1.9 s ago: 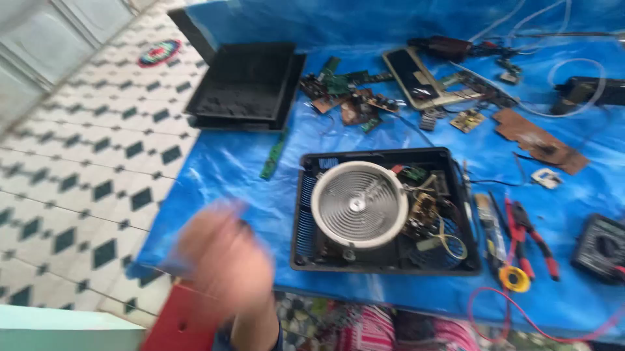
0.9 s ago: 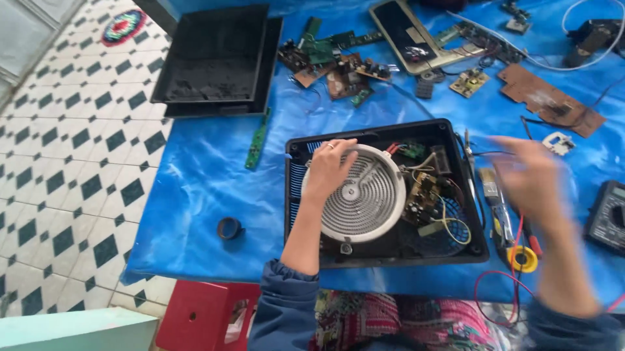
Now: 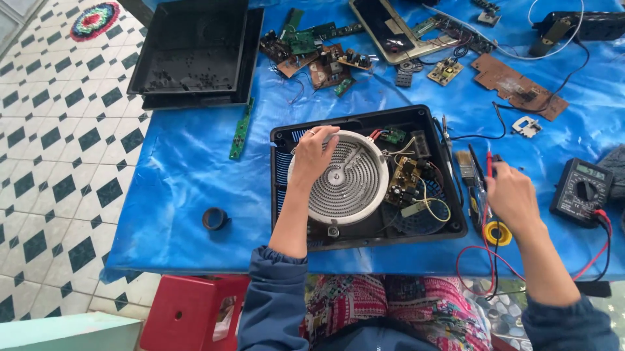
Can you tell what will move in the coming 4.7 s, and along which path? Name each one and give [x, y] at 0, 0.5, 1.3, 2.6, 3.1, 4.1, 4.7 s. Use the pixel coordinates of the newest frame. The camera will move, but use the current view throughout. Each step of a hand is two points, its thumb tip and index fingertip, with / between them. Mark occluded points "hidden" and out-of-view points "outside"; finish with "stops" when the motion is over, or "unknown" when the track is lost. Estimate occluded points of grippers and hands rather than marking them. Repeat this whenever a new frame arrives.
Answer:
red multimeter probe: [489, 166] [502, 159] [420, 210] [415, 146] [420, 148] [401, 152] [398, 153]
black multimeter probe: [478, 168] [500, 144] [422, 251] [372, 157] [384, 151] [372, 153] [372, 152]
left hand: [336, 138]/[338, 129] [334, 129]/[337, 120] [411, 210]/[415, 212] [381, 144]/[374, 144] [384, 140]/[384, 137] [373, 142]/[372, 140] [373, 144]/[370, 141]
right hand: [484, 179]/[493, 165] [494, 165]/[508, 148] [432, 218]/[418, 213] [415, 146]/[415, 139] [419, 148]/[421, 143] [404, 160]/[400, 150] [402, 163]/[395, 153]

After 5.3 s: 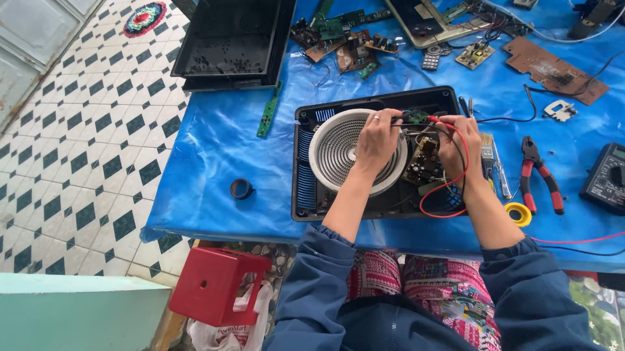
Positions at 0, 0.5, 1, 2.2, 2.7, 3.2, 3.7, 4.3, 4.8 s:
red multimeter probe: [436, 120] [438, 122] [435, 117] [433, 114] [434, 114] [432, 116] [436, 109] [442, 148] [439, 147]
black multimeter probe: [396, 123] [408, 130] [409, 120] [409, 119] [410, 118] [410, 117] [412, 119] [410, 141] [411, 134]
left hand: [400, 121]/[398, 115] [409, 130]/[407, 127] [409, 120]/[409, 117] [411, 121]/[405, 119] [411, 120]/[407, 118] [410, 119]/[406, 117] [410, 120]/[409, 116] [417, 146]/[409, 143] [413, 141]/[405, 140]
right hand: [437, 123]/[441, 119] [437, 123]/[441, 120] [431, 124]/[432, 118] [440, 111]/[439, 110] [438, 112]/[437, 111] [436, 116]/[435, 115] [444, 108]/[442, 108] [445, 138]/[449, 143] [439, 141]/[444, 146]

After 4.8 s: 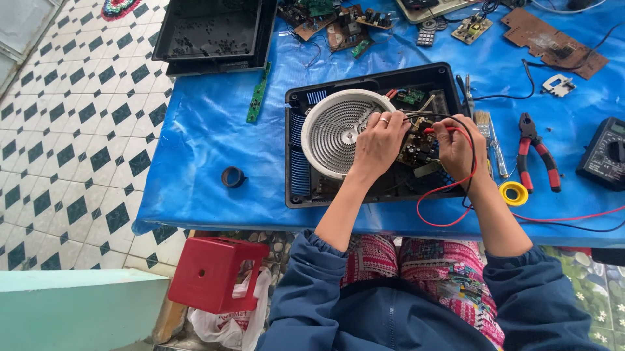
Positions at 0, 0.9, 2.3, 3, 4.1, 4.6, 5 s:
left hand: [408, 124]/[400, 123] [410, 131]/[401, 127] [410, 131]/[402, 128] [410, 132]/[403, 130] [414, 134]/[405, 130] stops

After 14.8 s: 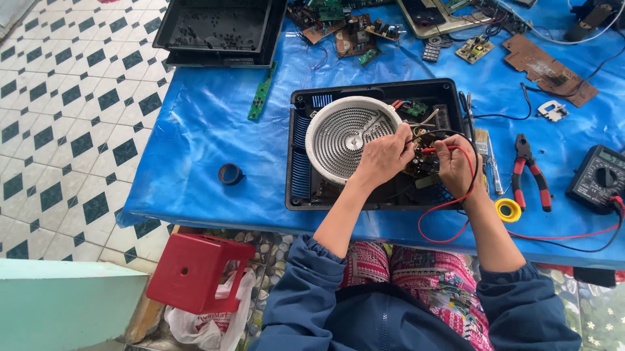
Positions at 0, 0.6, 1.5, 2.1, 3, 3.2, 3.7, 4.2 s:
red multimeter probe: [433, 150] [444, 145] [449, 147] [480, 138] [582, 128] [571, 120] [565, 141] [565, 141]
black multimeter probe: [409, 142] [407, 139] [417, 141] [445, 138] [574, 118] [567, 117] [568, 154] [568, 154]
black digital multimeter: [599, 177] [599, 177] [599, 177] [599, 177] [599, 177] [599, 177] [608, 175] outside
left hand: [413, 146]/[405, 142] [412, 143]/[404, 140] [413, 140]/[407, 139] [427, 143]/[416, 148] [482, 281]/[498, 267] [460, 266]/[476, 256] [449, 252]/[455, 242] [428, 248]/[432, 239]
right hand: [436, 141]/[440, 145] [457, 136]/[458, 143] [452, 136]/[455, 142] [457, 142]/[453, 135] [581, 146]/[570, 131] [569, 142]/[560, 130] [604, 161]/outside [609, 238]/[599, 230]

